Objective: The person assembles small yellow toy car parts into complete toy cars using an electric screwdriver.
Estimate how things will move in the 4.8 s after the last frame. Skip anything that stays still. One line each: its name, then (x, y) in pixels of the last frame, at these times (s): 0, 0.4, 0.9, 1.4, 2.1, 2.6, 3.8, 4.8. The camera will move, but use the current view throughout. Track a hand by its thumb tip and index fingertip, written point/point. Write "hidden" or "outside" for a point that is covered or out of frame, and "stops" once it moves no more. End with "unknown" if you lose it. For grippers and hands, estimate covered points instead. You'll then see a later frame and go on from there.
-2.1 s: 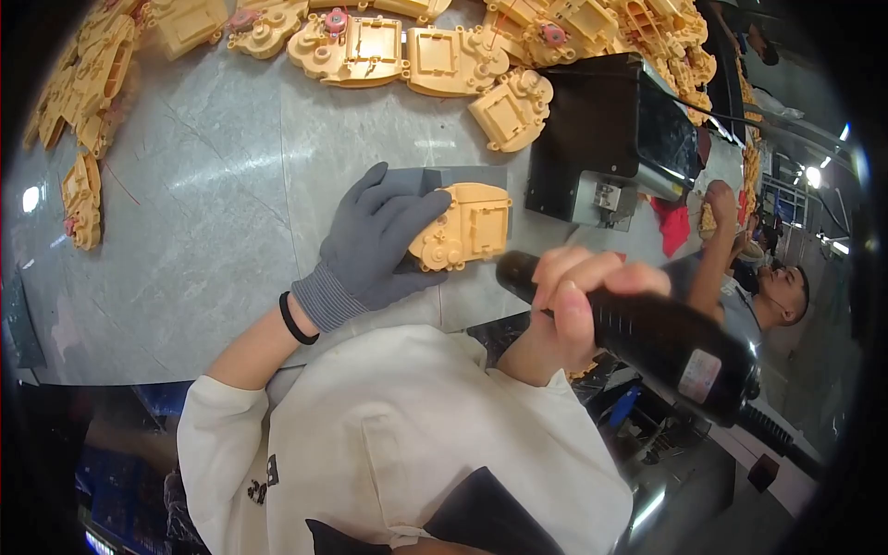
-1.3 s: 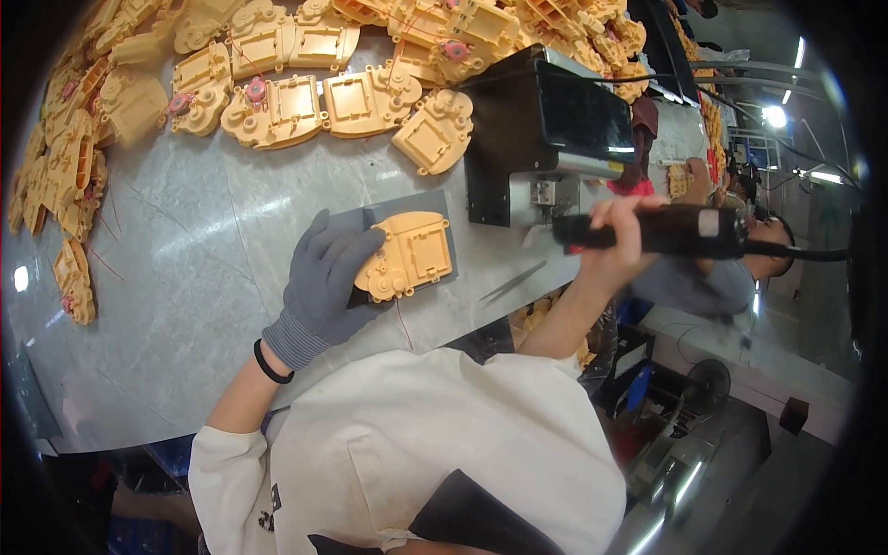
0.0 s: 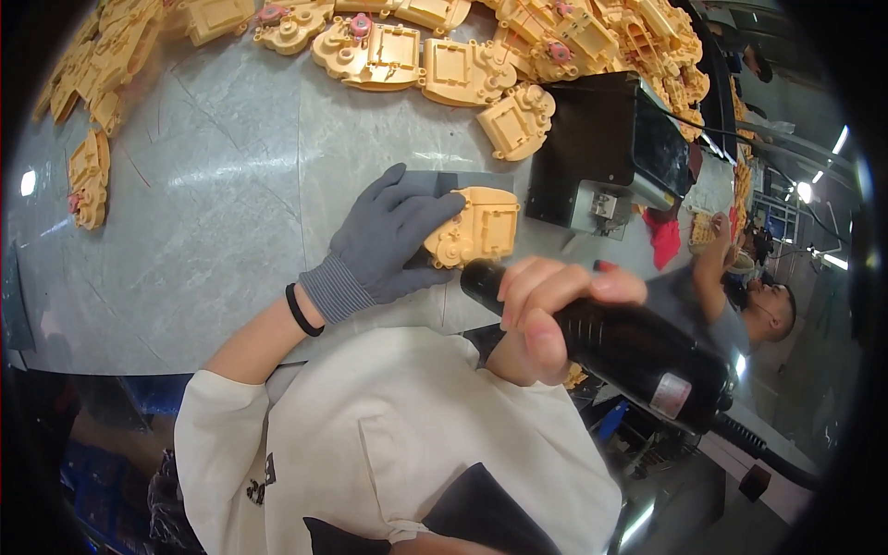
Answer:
black electric screwdriver: (617, 343) (595, 354) (670, 332) (693, 282) (666, 248) (653, 229) (685, 308) (620, 291)
yellow toy car chassis: (473, 228) (472, 227) (472, 231) (469, 229) (468, 232) (466, 231) (163, 378) hidden
yellow toy car chassis: (89, 180) (89, 180) (89, 180) (89, 180) (89, 180) (89, 180) (89, 180) (491, 245)
left hand: (443, 273)/(462, 199) (444, 272)/(461, 196) (441, 276)/(460, 206) (439, 274)/(456, 199) (447, 271)/(455, 191) (445, 274)/(453, 190) (143, 399)/(131, 368) (467, 259)/(485, 206)
right hand: (525, 321)/(615, 284) (490, 318)/(566, 300) (653, 329)/(707, 291) (672, 247)/(702, 240) (571, 204)/(643, 164) (535, 187)/(611, 163) (706, 304)/(729, 275) (592, 265)/(624, 249)

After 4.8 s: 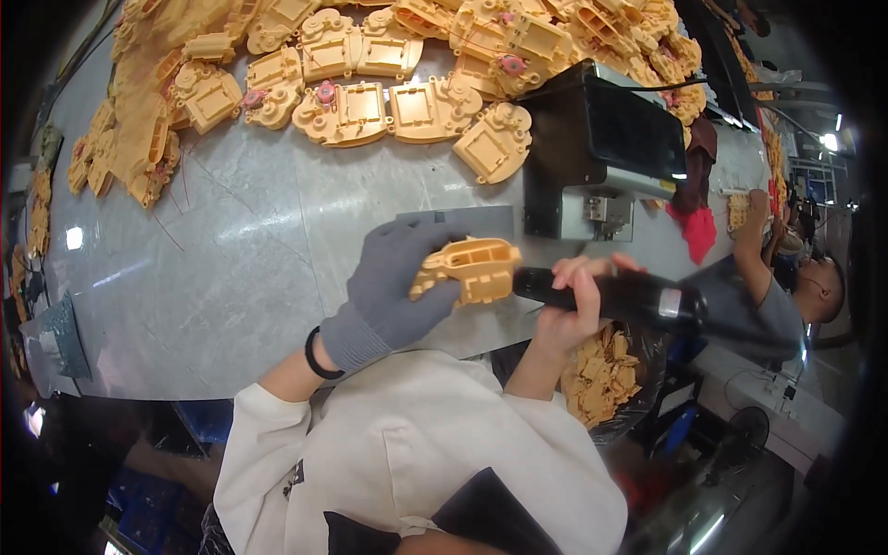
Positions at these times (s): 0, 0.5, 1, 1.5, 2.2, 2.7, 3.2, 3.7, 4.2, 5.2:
black electric screwdriver: (622, 297) (617, 293) (617, 298) (624, 294) (712, 235) (626, 357) (623, 325) (632, 316) (707, 258) (497, 413)
yellow toy car chassis: (469, 271) (478, 261) (466, 262) (453, 261) (454, 256) (459, 255) (460, 255) (459, 257) (406, 257) (396, 270)
left hand: (449, 286)/(459, 235) (456, 252)/(470, 210) (456, 292)/(481, 229) (441, 293)/(462, 224) (435, 298)/(434, 227) (432, 301)/(442, 228) (436, 298)/(445, 229) (448, 287)/(462, 216) (392, 296)/(396, 232) (389, 304)/(389, 239)
right hand: (586, 273)/(622, 251) (581, 274)/(614, 250) (580, 279)/(613, 253) (586, 278)/(622, 251) (673, 202)/(701, 190) (556, 336)/(622, 308) (550, 298)/(602, 269) (585, 286)/(631, 259) (673, 216)/(701, 218) (399, 363)/(470, 336)

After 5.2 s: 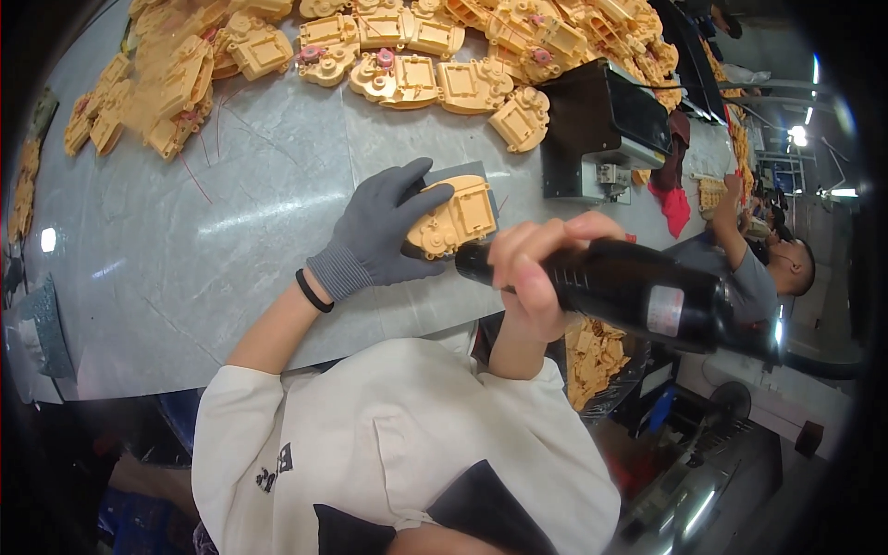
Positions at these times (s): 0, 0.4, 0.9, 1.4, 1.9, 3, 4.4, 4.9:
black electric screwdriver: (610, 284) (576, 275) (561, 285) (706, 275) (682, 238) (576, 153) (637, 234) (606, 260)
yellow toy car chassis: (185, 76) (185, 76) (185, 76) (185, 76) (185, 76) (185, 76) (185, 76) (171, 104)
left hand: (436, 255)/(449, 185) (436, 258)/(449, 187) (439, 257)/(453, 189) (430, 263)/(449, 192) (429, 259)/(441, 181) (437, 260)/(423, 183) (95, 320)/(62, 339) (197, 117)/(148, 104)
right hand: (515, 263)/(583, 223) (500, 272)/(558, 219) (469, 273)/(526, 245) (694, 238)/(727, 239) (655, 215)/(681, 204) (486, 151)/(535, 106) (628, 214)/(650, 197) (582, 243)/(611, 223)

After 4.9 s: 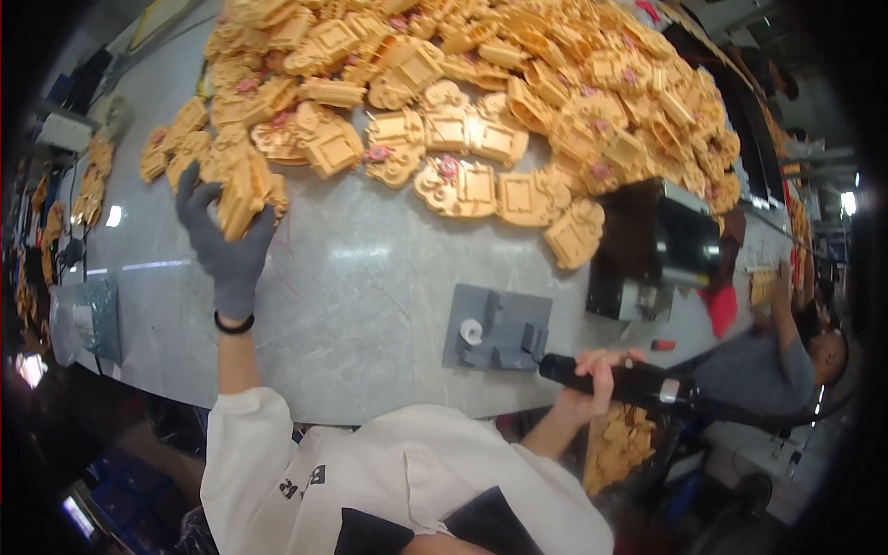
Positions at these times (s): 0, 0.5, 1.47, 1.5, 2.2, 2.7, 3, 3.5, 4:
black electric screwdriver: (624, 383) (614, 373) (611, 376) (611, 376) (613, 374) (628, 383) (666, 398) (730, 328) (730, 330)
yellow toy car chassis: (243, 191) (457, 316) (467, 311) (467, 312) (449, 318) (477, 309) stops
left hand: (269, 203)/(221, 186) (468, 331)/(435, 317) (442, 344)/(457, 279) (441, 344)/(459, 278) (421, 348)/(466, 295) (446, 337)/(490, 281) (446, 348)/(483, 288) (474, 341)/(478, 281) (466, 340)/(467, 287)
right hand: (604, 366)/(638, 346) (586, 358)/(620, 334) (581, 360)/(613, 336) (581, 360)/(613, 337) (585, 358)/(616, 336) (608, 365)/(638, 344) (662, 378)/(688, 368) (711, 298)/(730, 295) (717, 301)/(739, 299)

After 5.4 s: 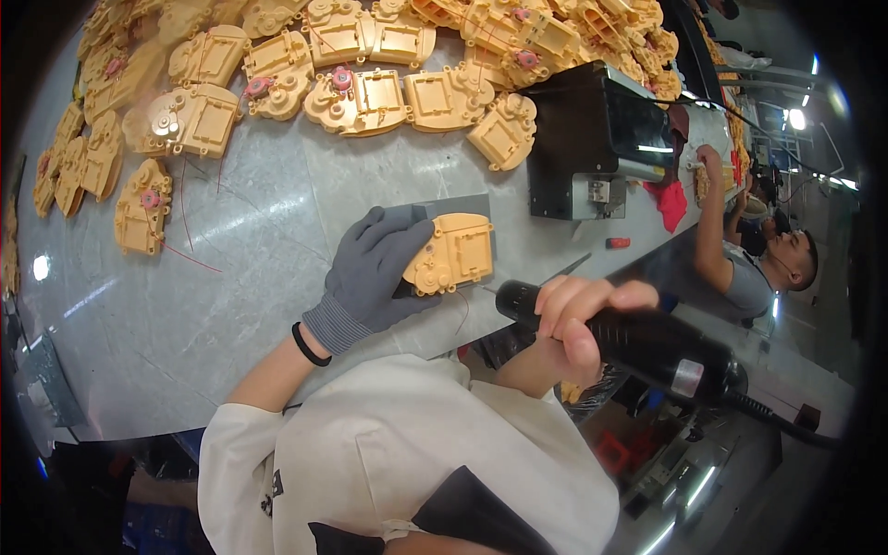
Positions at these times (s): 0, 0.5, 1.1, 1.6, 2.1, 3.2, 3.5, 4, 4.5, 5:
black electric screwdriver: (627, 337) (612, 332) (678, 313) (681, 275) (569, 375) (706, 239) (679, 277) (624, 282) (598, 258) (567, 250)
right hand: (570, 330)/(627, 297) (544, 320)/(596, 290) (661, 296)/(699, 273) (660, 251)/(688, 240) (479, 364)/(541, 338) (685, 205)/(708, 205) (651, 252)/(680, 243) (526, 254)/(592, 201) (530, 244)/(589, 189) (483, 233)/(540, 188)

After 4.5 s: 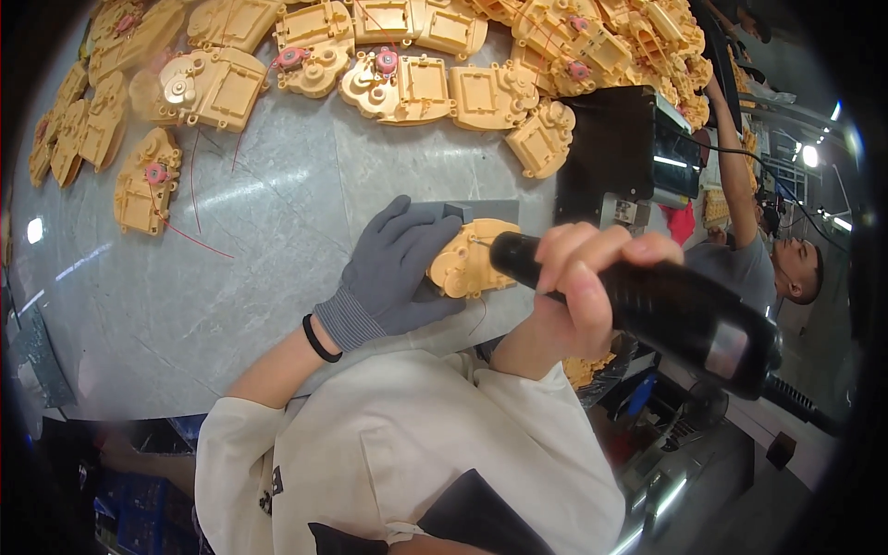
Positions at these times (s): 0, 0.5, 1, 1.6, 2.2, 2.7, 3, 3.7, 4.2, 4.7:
black electric screwdriver: (645, 298) (623, 290) (639, 317) (631, 314) (627, 306) (636, 297) (639, 337) (606, 306) stops
yellow toy car chassis: (473, 258) (471, 261) (472, 261) (224, 327) (213, 335) hidden hidden hidden hidden hidden
yellow toy car chassis: (147, 182) (147, 182) (147, 182) (147, 182) (147, 182) (147, 182) (158, 172) (397, 291) (454, 279) (489, 257)
left hand: (453, 300)/(457, 222) (449, 304)/(454, 220) (457, 285)/(435, 194) (183, 345)/(214, 308) (182, 371)/(205, 346) (144, 428)/(123, 441) (171, 206)/(123, 177) (369, 305)/(379, 217) (410, 298)/(496, 235) (457, 260)/(522, 218)
right hand: (583, 275)/(646, 230) (541, 259)/(603, 223) (635, 304)/(678, 275) (647, 303)/(665, 282) (639, 296)/(659, 265) (643, 276)/(659, 254) (636, 313)/(665, 293) (568, 286)/(603, 257) stops

